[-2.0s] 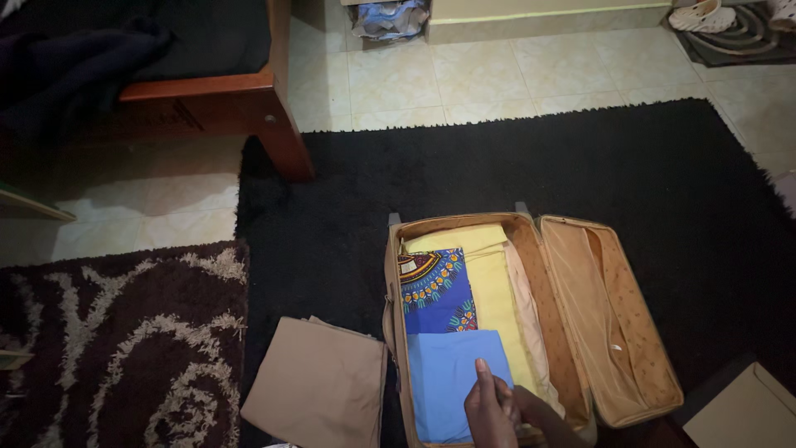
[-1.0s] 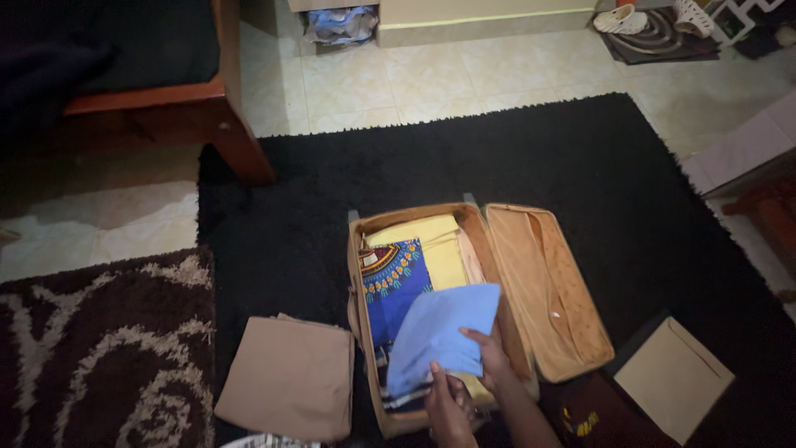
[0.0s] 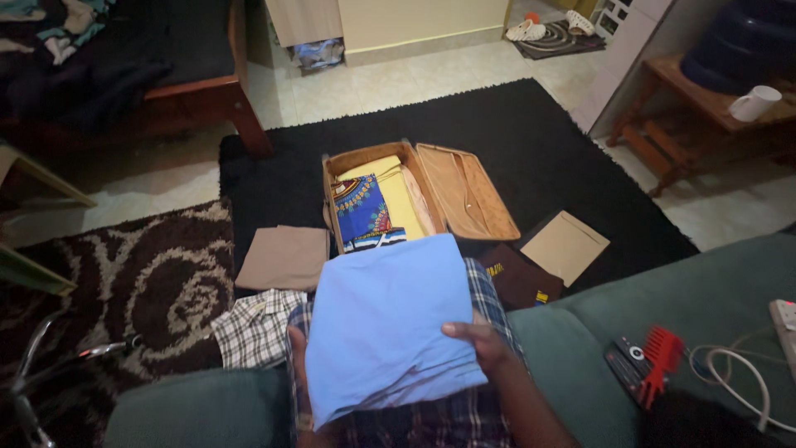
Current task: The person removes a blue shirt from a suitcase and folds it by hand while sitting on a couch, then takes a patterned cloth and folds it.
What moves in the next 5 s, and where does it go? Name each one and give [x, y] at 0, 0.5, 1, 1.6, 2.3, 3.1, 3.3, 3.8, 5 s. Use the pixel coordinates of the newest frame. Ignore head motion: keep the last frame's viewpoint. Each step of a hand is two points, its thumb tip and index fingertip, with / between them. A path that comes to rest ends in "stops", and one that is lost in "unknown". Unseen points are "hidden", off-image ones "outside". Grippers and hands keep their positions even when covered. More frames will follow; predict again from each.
light blue trousers: [393, 326] [453, 399] [446, 410] outside [450, 388] [467, 424] [391, 441] outside [455, 393]
left hand: [299, 336]/[345, 316] [400, 439]/[402, 400] [325, 446]/[335, 403] outside/[342, 428] outside outside/[417, 405] outside/[383, 429] outside/[308, 439] [417, 385]/[423, 371]
right hand: [450, 328]/[430, 307] [462, 395]/[431, 368] [450, 396]/[420, 379] [424, 403]/[395, 401] [483, 405]/[438, 394] [463, 424]/[421, 402] [395, 446]/[394, 380] outside/[337, 406] [460, 376]/[422, 351]

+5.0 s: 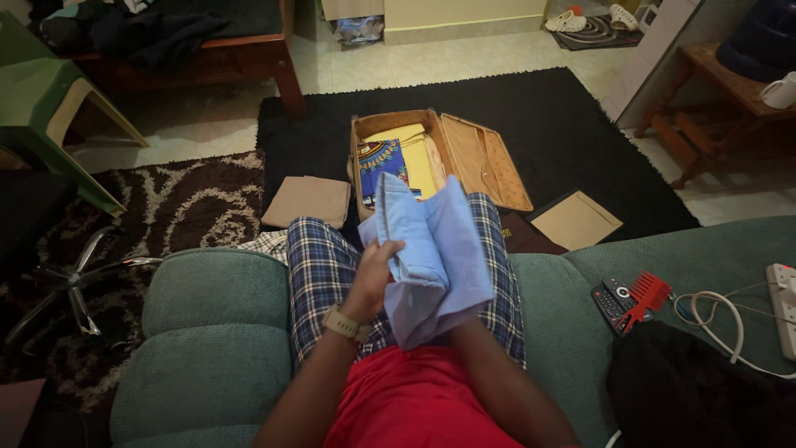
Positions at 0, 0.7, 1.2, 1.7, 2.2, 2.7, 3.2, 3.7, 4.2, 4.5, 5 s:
light blue trousers: [425, 255] [398, 266] [312, 294] [304, 312] [284, 321] [279, 327] [276, 314] [282, 323] [280, 325] stops
left hand: [396, 242]/[403, 241] [314, 254]/[325, 244] [164, 315]/[172, 296] [186, 331]/[161, 320] [157, 349]/[101, 325] [294, 325]/[281, 301] [312, 327]/[311, 303] [364, 312]/[360, 292] [359, 289]/[368, 276] [348, 301]/[363, 282] [335, 303]/[354, 284]
right hand: [430, 239]/[404, 228] [428, 251]/[401, 247] [416, 265]/[389, 267] [430, 268]/[421, 264] [409, 283]/[412, 263] [405, 290]/[412, 254] [371, 324]/[369, 289] [376, 323]/[370, 291] [374, 316]/[370, 278] [361, 323]/[357, 283] [358, 329]/[356, 293]

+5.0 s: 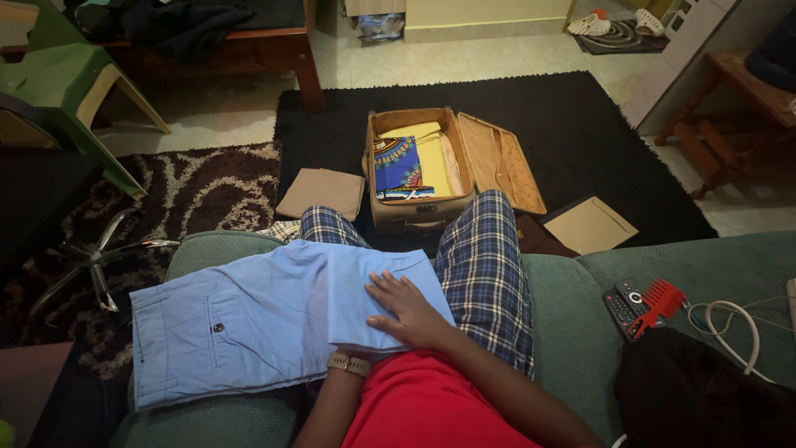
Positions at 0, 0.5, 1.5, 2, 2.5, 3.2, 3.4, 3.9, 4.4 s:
light blue trousers: [291, 314] [292, 312] [335, 301] [336, 306] [344, 302] [340, 307] [339, 306] [332, 307] [322, 308]
left hand: [347, 292]/[366, 275] [341, 292]/[362, 274] [494, 275]/[491, 248] [502, 289]/[485, 246] [508, 305]/[494, 259] [505, 334]/[502, 287] [505, 335]/[504, 289] [502, 330]/[495, 282] [463, 305]/[440, 275]
right hand: [371, 320]/[370, 285] [376, 309]/[379, 279] [503, 254]/[483, 236] [502, 255]/[483, 236] [530, 253]/[505, 236] [547, 245]/[542, 236] [539, 251]/[542, 235] [507, 263]/[520, 247] [503, 251]/[516, 240]

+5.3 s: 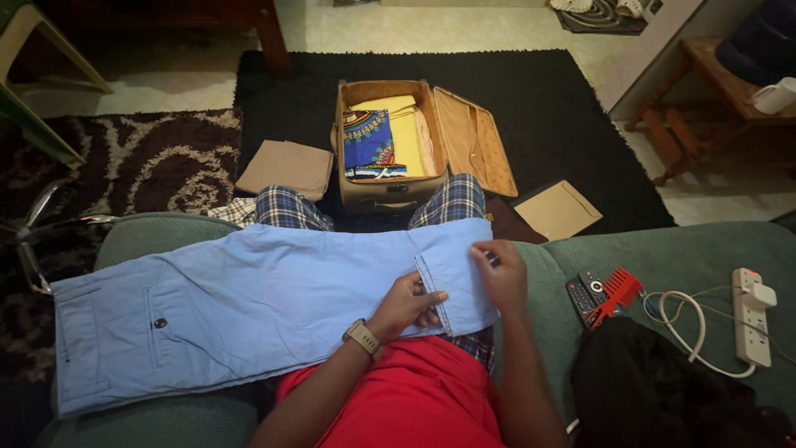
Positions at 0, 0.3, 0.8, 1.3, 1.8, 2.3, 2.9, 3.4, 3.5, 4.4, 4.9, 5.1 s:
light blue trousers: [280, 305] [286, 304] [289, 306] [290, 305] [301, 306] [306, 309] [301, 304] [288, 304] [290, 303] [295, 305] [300, 302] [301, 300]
left hand: [444, 296]/[442, 285] [437, 291]/[441, 286] [436, 284]/[440, 279] [439, 292]/[441, 283] [437, 292]/[438, 280] [441, 281]/[442, 271] [430, 263]/[432, 255] [423, 258]/[430, 259] [428, 260]/[433, 259] [472, 241]/[467, 230] stops
right hand: [475, 252]/[478, 245] [434, 284]/[443, 261] [442, 297]/[441, 262] [469, 281]/[471, 263] [574, 248]/[582, 238] [569, 237]/[576, 226] [492, 234]/[494, 219] [424, 278]/[425, 250] [426, 286]/[428, 248] [502, 275]/[500, 265] [509, 295]/[512, 283] [519, 292]/[522, 285]

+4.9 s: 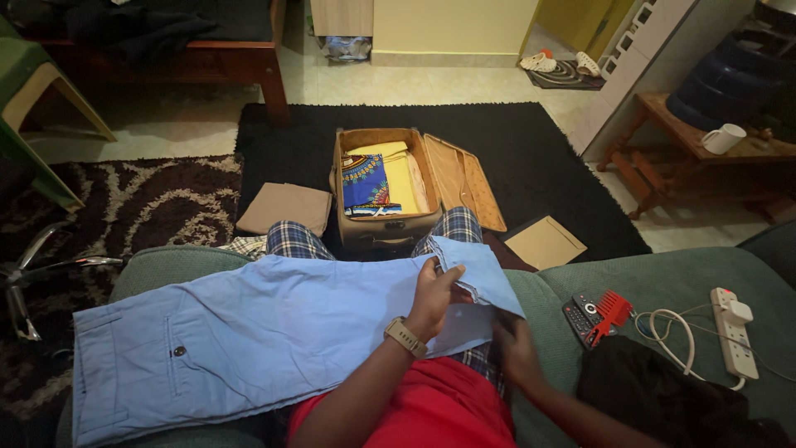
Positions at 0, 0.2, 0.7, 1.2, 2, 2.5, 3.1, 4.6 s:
left hand: [460, 266]/[455, 259] [464, 269]/[458, 262] [471, 273]/[464, 266] [472, 274]/[464, 266] [471, 274]/[464, 265] [471, 274]/[465, 265] [473, 272]/[467, 265] [526, 250]/[510, 234]
right hand: [500, 322]/[502, 311] [509, 319]/[512, 313] [511, 320]/[515, 315] [517, 317]/[516, 313] [511, 314]/[514, 313] [521, 308]/[528, 304] [511, 313]/[521, 309] [514, 315]/[517, 317]

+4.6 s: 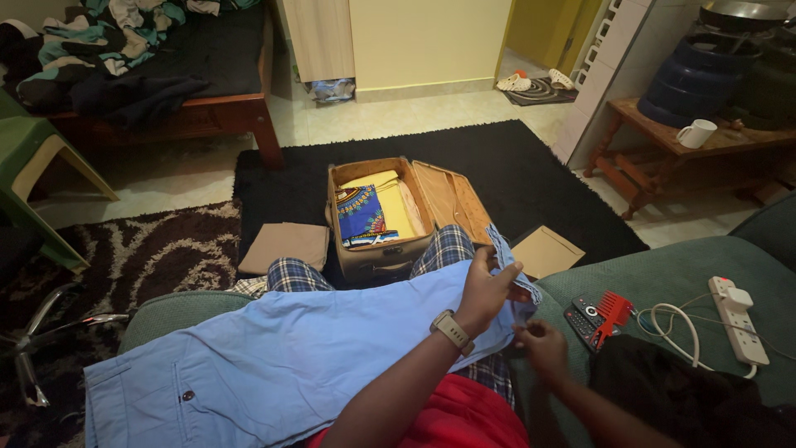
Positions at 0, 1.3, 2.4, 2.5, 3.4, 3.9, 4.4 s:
left hand: [516, 262]/[501, 248] [472, 294]/[466, 281] [445, 309]/[445, 298] [446, 310]/[445, 298] [448, 308]/[447, 296] stops
right hand: [515, 329]/[520, 331] [525, 315]/[528, 311] [527, 317]/[531, 312] [527, 316]/[533, 310] [525, 313]/[532, 312] [529, 319]/[525, 303] [520, 318]/[518, 299]

